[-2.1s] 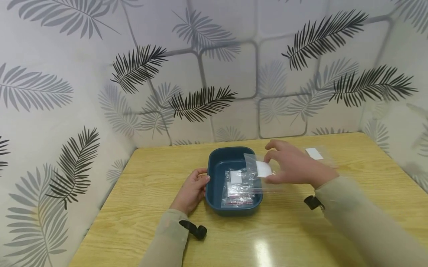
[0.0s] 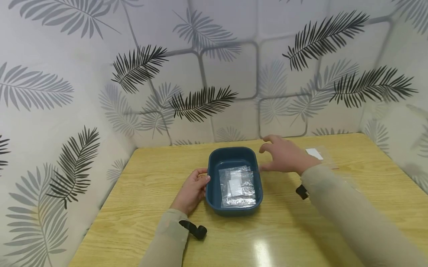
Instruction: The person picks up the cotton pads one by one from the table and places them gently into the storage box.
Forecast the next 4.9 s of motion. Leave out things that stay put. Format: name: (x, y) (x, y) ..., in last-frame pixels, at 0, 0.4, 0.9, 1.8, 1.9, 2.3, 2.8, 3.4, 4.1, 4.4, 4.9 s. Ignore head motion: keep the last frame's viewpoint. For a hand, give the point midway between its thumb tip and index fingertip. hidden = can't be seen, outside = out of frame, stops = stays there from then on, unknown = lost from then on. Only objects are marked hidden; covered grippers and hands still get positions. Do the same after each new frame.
cotton pad in small clear zip bag: (316, 155) (316, 155) (316, 155) (313, 160) (313, 160) (313, 162) (313, 164) (310, 164) (304, 165) (296, 162) (274, 162)
right hand: (258, 159) (278, 153) (305, 152) (306, 161) (305, 160) (303, 163) (303, 164) (303, 163) (295, 162) (288, 159) (268, 159)

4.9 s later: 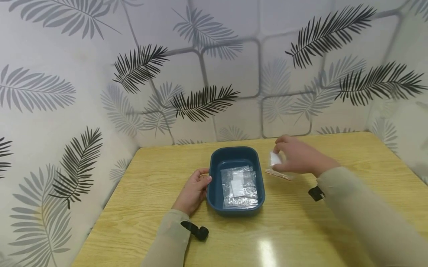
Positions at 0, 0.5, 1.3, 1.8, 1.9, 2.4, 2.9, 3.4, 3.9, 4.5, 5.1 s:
cotton pad in small clear zip bag: (276, 162) (259, 167) (244, 171) (235, 165) (236, 169) stops
cotton pad in clear zip bag: (348, 196) (348, 196) (348, 196) (348, 196) (348, 196) (348, 196) (348, 196) (348, 196) (346, 196) (345, 196) (339, 194)
right hand: (271, 159) (255, 162) (240, 166) (233, 160) (233, 159) (242, 157) (272, 163) (304, 175) (336, 189) (334, 192) (330, 190)

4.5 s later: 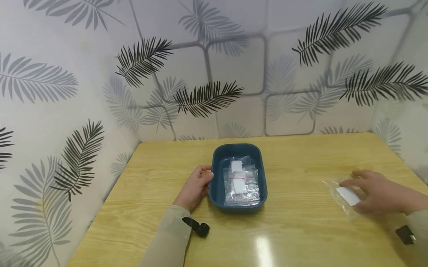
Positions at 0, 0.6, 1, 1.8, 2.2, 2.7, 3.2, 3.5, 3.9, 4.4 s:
cotton pad in clear zip bag: (349, 197) (344, 194) (341, 192) (338, 191) (332, 190) (303, 178) (276, 172) (269, 170) (251, 165) (241, 174)
right hand: (337, 192) (333, 190) (329, 189) (328, 188) (320, 185) (295, 174) (272, 169) (265, 167) (249, 163) (242, 160)

